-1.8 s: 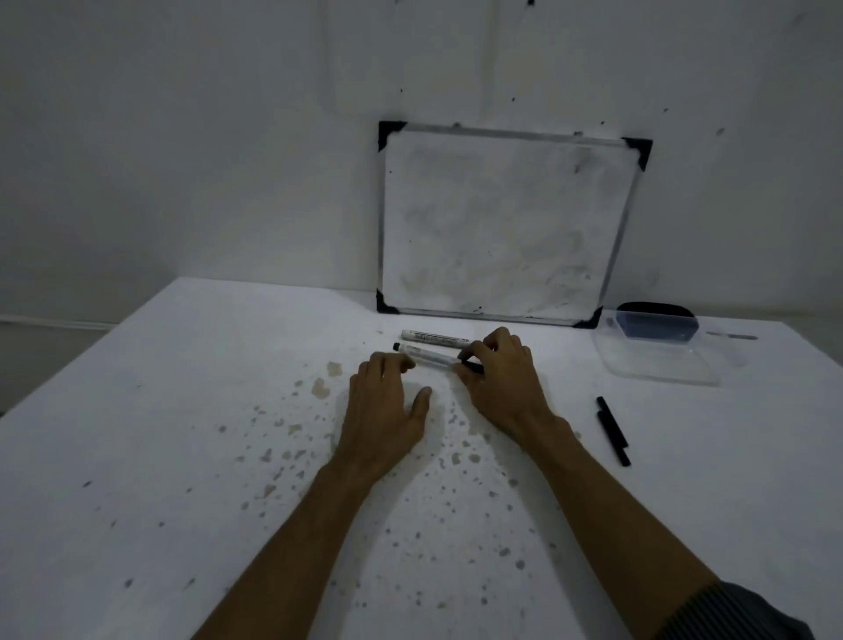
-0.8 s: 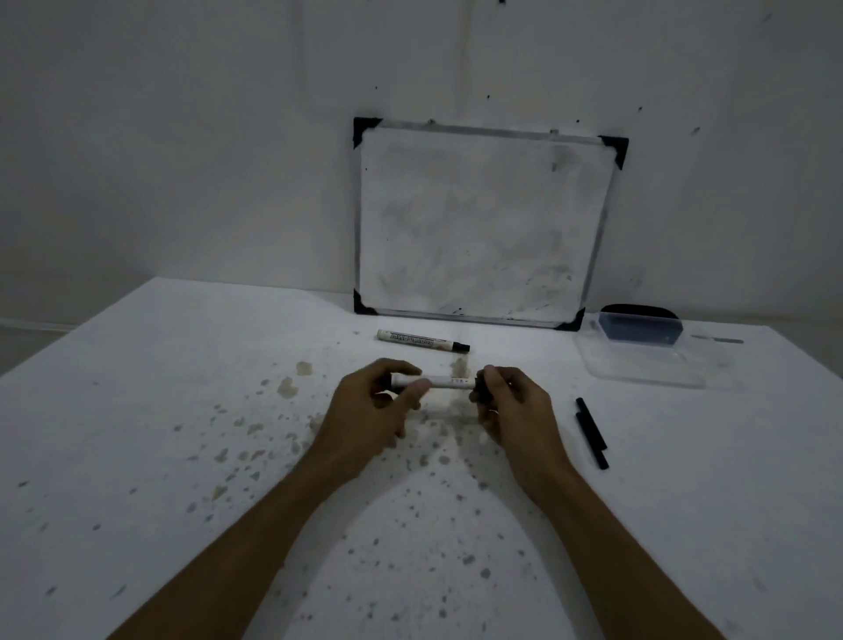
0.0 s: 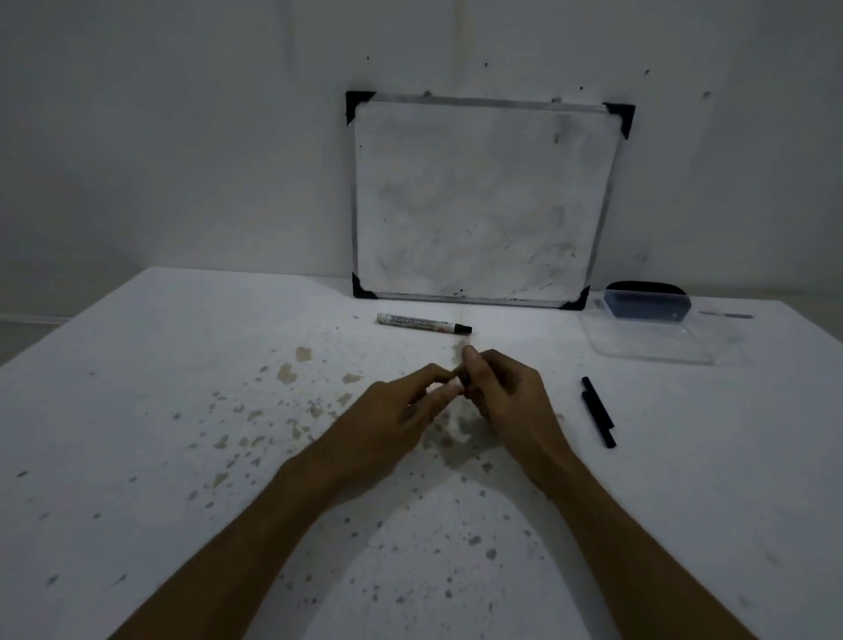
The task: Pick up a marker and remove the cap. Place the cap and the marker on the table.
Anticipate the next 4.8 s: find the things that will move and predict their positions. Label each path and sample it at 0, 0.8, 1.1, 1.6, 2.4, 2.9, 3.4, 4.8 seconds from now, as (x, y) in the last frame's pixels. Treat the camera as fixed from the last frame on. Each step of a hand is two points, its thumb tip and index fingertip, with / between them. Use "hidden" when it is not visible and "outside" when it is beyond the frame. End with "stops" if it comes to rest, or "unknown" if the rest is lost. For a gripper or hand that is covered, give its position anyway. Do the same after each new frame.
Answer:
white marker with black cap: (448, 384) (435, 401) (428, 403) (433, 410) (419, 410) (405, 373) (408, 373) (455, 387)
black marker end cap: hidden hidden hidden hidden hidden (495, 373) (442, 392) (442, 392)
left hand: (454, 380)/(464, 387) (459, 384)/(470, 407) (455, 392)/(467, 411) (457, 391)/(479, 408) (448, 406)/(456, 385) (407, 364)/(431, 369) (411, 368)/(414, 361) (471, 388)/(477, 395)
right hand: (474, 349)/(459, 384) (482, 351)/(479, 405) (462, 353)/(475, 421) (477, 354)/(471, 407) (459, 355)/(469, 421) (504, 356)/(502, 396) (455, 395)/(461, 371) (520, 350)/(461, 342)

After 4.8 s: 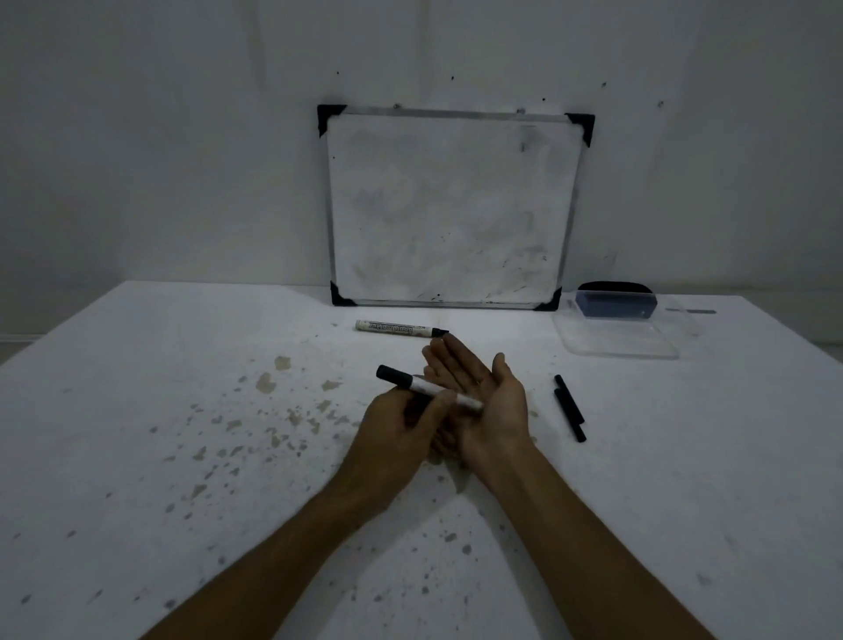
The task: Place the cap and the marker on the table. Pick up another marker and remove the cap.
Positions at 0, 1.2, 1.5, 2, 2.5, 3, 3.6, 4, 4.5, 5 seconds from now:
white marker with black cap: (429, 389) (377, 387) (383, 387) (372, 409) (372, 409) (372, 409) (370, 411) (376, 350) (480, 410) (430, 409)
black ink cartridge: hidden (467, 356) (480, 369) (647, 318) (600, 316) (604, 321) (609, 327) stops
black ink cartridge: (569, 416) (569, 416) (569, 416) (569, 416) (569, 416) (569, 416) (569, 416) (569, 416) (556, 410) (543, 405)
left hand: (445, 389)/(452, 396) (379, 384)/(377, 382) (395, 389)/(380, 366) (536, 350)/(525, 331) (537, 354)/(526, 342) (545, 325)/(540, 313) (394, 448)/(352, 387) (351, 367)/(325, 343) (459, 368)/(476, 372) (443, 367)/(457, 372)
right hand: (493, 352)/(436, 345) (464, 354)/(458, 348) (483, 371)/(476, 358) (644, 323)/(644, 319) (600, 317)/(598, 314) (604, 309)/(602, 301) (403, 409)/(398, 377) (382, 351)/(382, 344) (511, 397)/(519, 393) (557, 422)/(568, 409)

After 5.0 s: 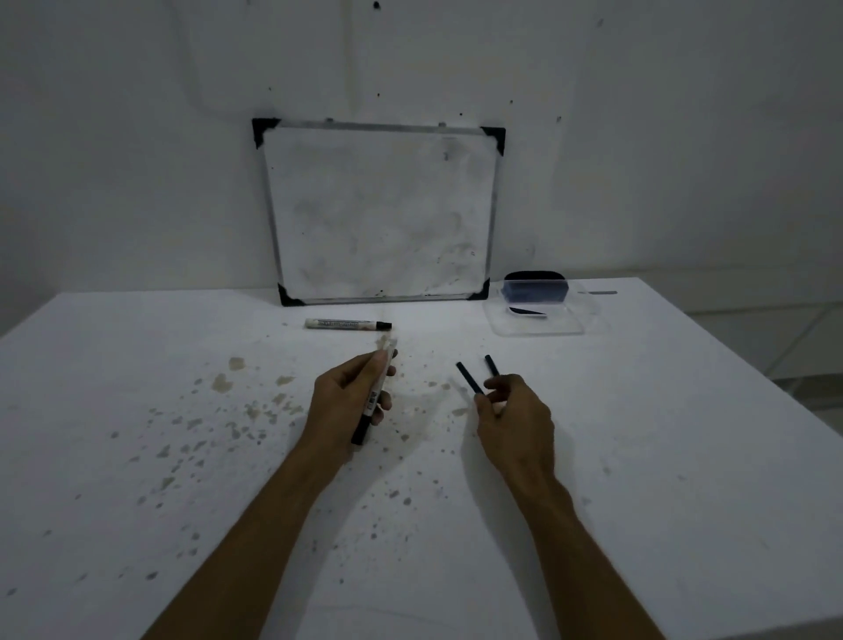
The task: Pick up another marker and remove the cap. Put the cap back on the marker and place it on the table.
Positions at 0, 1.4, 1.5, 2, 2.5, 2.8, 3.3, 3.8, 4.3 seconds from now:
white marker with black cap: (374, 393) (344, 373) (328, 362) (344, 377) (347, 385) (347, 386) (367, 364) (388, 356) (423, 320)
black marker end cap: (366, 382) (366, 382) (366, 382) (399, 362) (391, 370) (388, 366) (386, 341) (370, 314) (416, 302)
left hand: (382, 356)/(395, 360) (355, 362)/(361, 352) (336, 349)/(345, 348) (360, 366)/(362, 354) (368, 381)/(370, 368) (363, 372)/(371, 367) (372, 351)/(385, 370) (377, 325)/(393, 330) (371, 367)/(356, 349)
right hand: (481, 394)/(490, 383) (386, 355)/(379, 346) (382, 360)/(378, 339) (408, 360)/(395, 347) (400, 370)/(383, 358) (393, 363)/(389, 352) (391, 347)/(395, 324) (390, 361)/(397, 361) (424, 324)/(437, 334)

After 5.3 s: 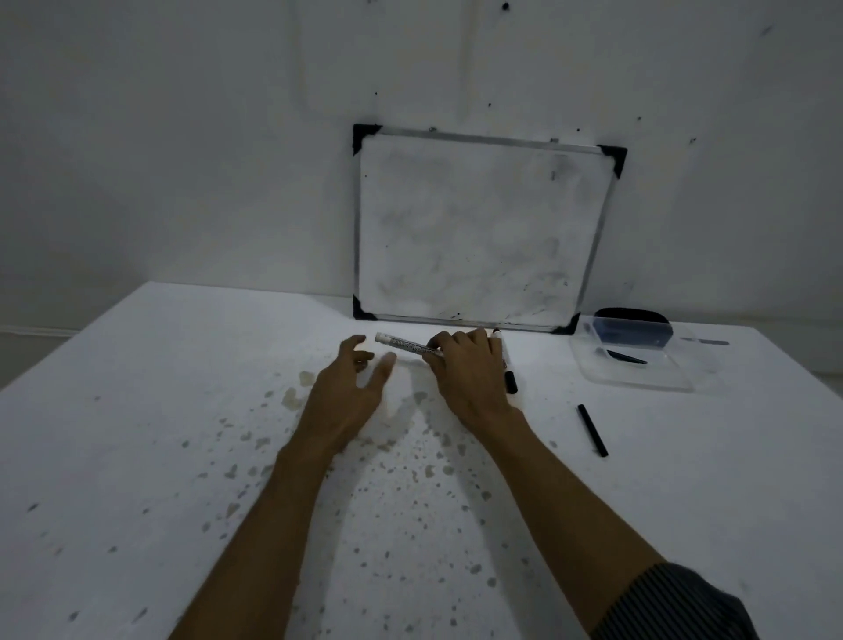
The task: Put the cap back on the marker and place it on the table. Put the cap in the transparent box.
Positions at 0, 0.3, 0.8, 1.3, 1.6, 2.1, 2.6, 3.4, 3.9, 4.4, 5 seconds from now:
worn labeled marker with black cap: (415, 347) (459, 376) (512, 406) (520, 415) (519, 413) (520, 411) (519, 409) (533, 395) (491, 408) (532, 395) (514, 383)
black ink cartridge: hidden hidden hidden hidden hidden hidden hidden hidden (426, 443) (451, 418) (422, 386)
left hand: (392, 354)/(369, 335) (419, 355)/(431, 358) (468, 399)/(470, 413) (474, 415)/(463, 421) (462, 403)/(458, 436) (465, 415)/(458, 433) (466, 409)/(465, 434) (418, 386)/(449, 389) (431, 404)/(480, 409) (452, 405)/(486, 413) (405, 391)/(420, 380)
right hand: (428, 353)/(438, 349) (467, 376)/(468, 372) (510, 387)/(492, 404) (491, 390)/(474, 417) (490, 392)/(477, 417) (483, 397)/(466, 422) (487, 394)/(473, 418) (504, 380)/(490, 398) (444, 420)/(455, 427) (488, 394)/(486, 399) (504, 402)/(509, 376)

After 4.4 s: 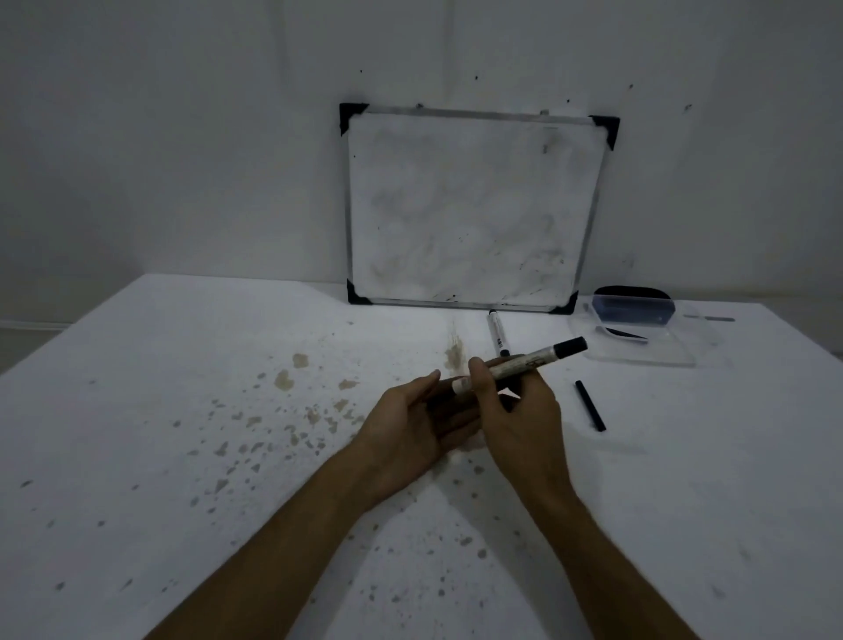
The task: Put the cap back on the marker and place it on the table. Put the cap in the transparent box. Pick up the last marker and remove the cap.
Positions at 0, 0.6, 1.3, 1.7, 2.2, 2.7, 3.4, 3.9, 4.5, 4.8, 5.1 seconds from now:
worn labeled marker with black cap: (520, 364) (505, 356) (473, 396) (491, 421) (491, 421) (491, 421) (491, 421) (484, 406) (514, 416) (510, 398) (489, 382)
black ink cartridge: (590, 405) (590, 405) (590, 405) (590, 405) (590, 405) (590, 405) (590, 405) (590, 405) (588, 407) (578, 402) (561, 358)
black ink cartridge: (441, 393) (411, 362) (396, 378) (534, 353) (655, 319) (646, 341) stops
left hand: (442, 379)/(478, 388) (394, 367)/(409, 356) (394, 380)/(397, 366) (525, 350)/(532, 351) (652, 315)/(643, 312) (641, 308)/(642, 302) (449, 419)/(454, 396) (477, 423)/(473, 362) (530, 415)/(521, 400) (520, 401)/(513, 385) (506, 386)/(496, 362)
right hand: (476, 365)/(475, 371) (494, 375)/(501, 351) (472, 406)/(484, 390) (608, 362)/(610, 364) (663, 383)/(695, 376) (664, 380)/(695, 370) (508, 421)/(526, 399) (513, 420)/(509, 405) (598, 392)/(613, 384) (579, 404)/(588, 403) (570, 354)/(559, 352)

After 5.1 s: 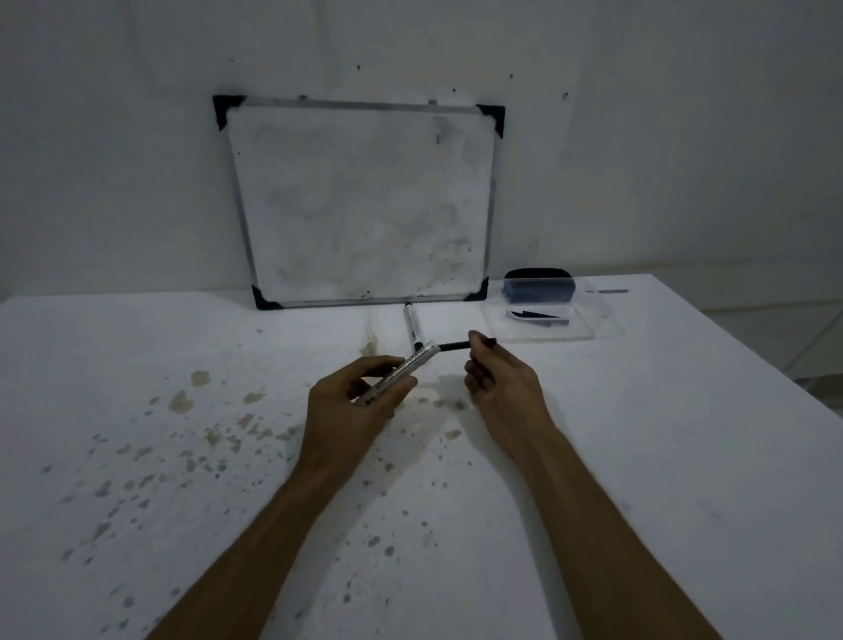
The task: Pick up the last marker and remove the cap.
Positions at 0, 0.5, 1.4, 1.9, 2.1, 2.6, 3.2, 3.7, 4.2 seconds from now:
worn labeled marker with black cap: (395, 376) (400, 379) (292, 355) (310, 361) (350, 374) (368, 384) (365, 380) (351, 374) (372, 372)
small pale marker end plug: (331, 407) (331, 407) (331, 407) (382, 367) (422, 343) (405, 356) (398, 355) (342, 315) (359, 316)
left hand: (408, 379)/(399, 356) (410, 380)/(403, 358) (294, 345)/(295, 341) (306, 353)/(316, 356) (351, 367)/(355, 362) (374, 380)/(373, 367) (356, 374)/(364, 398) (352, 368)/(360, 360) (356, 352)/(360, 358)
right hand: (470, 340)/(463, 339) (464, 339)/(462, 335) (372, 403)/(367, 375) (380, 363)/(382, 357) (431, 339)/(419, 343) (410, 349)/(407, 348) (404, 350)/(398, 357) (363, 376)/(379, 369) (376, 382)/(376, 383)

